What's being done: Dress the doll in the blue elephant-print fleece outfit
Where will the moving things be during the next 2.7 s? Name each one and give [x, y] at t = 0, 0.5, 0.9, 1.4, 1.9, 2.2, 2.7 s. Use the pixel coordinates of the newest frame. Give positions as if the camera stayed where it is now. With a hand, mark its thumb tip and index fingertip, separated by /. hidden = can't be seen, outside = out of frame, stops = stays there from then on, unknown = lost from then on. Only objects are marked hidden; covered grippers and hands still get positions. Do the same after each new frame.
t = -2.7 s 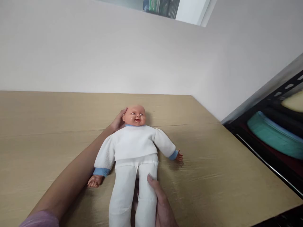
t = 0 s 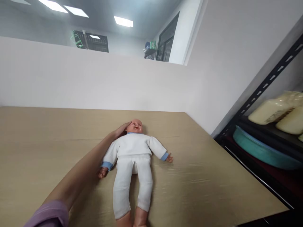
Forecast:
left hand: [133, 122]/[137, 129] [157, 154]/[153, 154] unknown

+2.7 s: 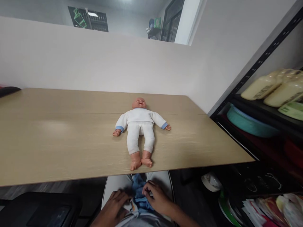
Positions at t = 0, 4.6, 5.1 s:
blue elephant-print fleece overalls: [139, 197] hidden [136, 168]

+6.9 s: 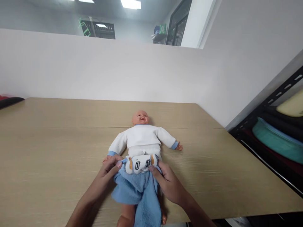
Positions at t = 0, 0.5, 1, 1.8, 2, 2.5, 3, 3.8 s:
blue elephant-print fleece overalls: [140, 184] [145, 184] [150, 192] [148, 176] [146, 181] [149, 183] [155, 186] [151, 173]
left hand: [122, 162]/[122, 169] [150, 177]/[151, 157] [146, 211]/[154, 174] [143, 164]/[147, 161] [141, 167]/[146, 159] [144, 176]/[145, 172] unknown
right hand: [149, 165]/[142, 164] [160, 171]/[163, 165] [163, 176]/[159, 174] [155, 167]/[152, 162] [149, 186]/[148, 177] [148, 198]/[151, 173] [167, 199]/[166, 181] [167, 177]/[162, 162]

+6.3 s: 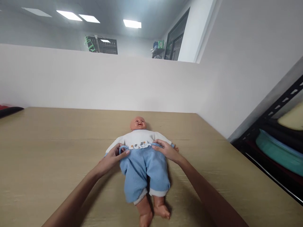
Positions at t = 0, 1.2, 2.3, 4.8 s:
baby doll in white clothes: [142, 151] [141, 147] [143, 148] [148, 147]
blue elephant-print fleece overalls: [144, 167] [141, 160] [144, 159] [149, 157]
left hand: [131, 151]/[127, 152] [126, 160]/[129, 152] [128, 150]/[126, 154] unknown
right hand: [152, 147]/[152, 145] [159, 158]/[155, 151] [161, 147]/[157, 143] [164, 151]/[158, 152]

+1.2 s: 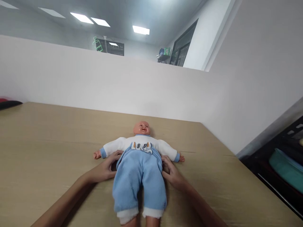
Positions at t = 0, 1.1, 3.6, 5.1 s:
baby doll in white clothes: [142, 158] [144, 159] [150, 159] [143, 171]
blue elephant-print fleece overalls: [141, 173] [144, 174] [150, 171] [147, 189]
left hand: [124, 173]/[128, 162] [127, 161]/[125, 165] unknown
right hand: [161, 173]/[157, 164] [164, 160]/[160, 154] [168, 166]/[161, 166] [167, 164]/[165, 164]

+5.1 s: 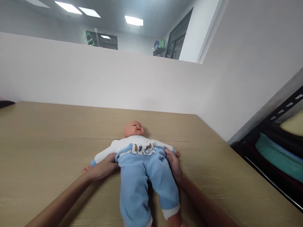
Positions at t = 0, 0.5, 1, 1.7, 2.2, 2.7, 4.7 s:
baby doll in white clothes: [142, 159] [136, 161] [138, 161] [133, 163] [134, 160] [134, 161] [136, 167]
blue elephant-print fleece overalls: [146, 173] [140, 177] [141, 175] [132, 175] [132, 175] [132, 177] hidden
left hand: [124, 165]/[124, 162] [114, 159]/[113, 161] [112, 166]/[113, 167] [111, 141]/[106, 144] [116, 149]/[111, 149] [110, 160]/[108, 148] [114, 156]/[112, 153]
right hand: [164, 152]/[162, 152] [124, 142]/[120, 141] [114, 147]/[104, 144] [116, 148]/[109, 149] [111, 142]/[115, 144] [111, 142]/[114, 142] unknown

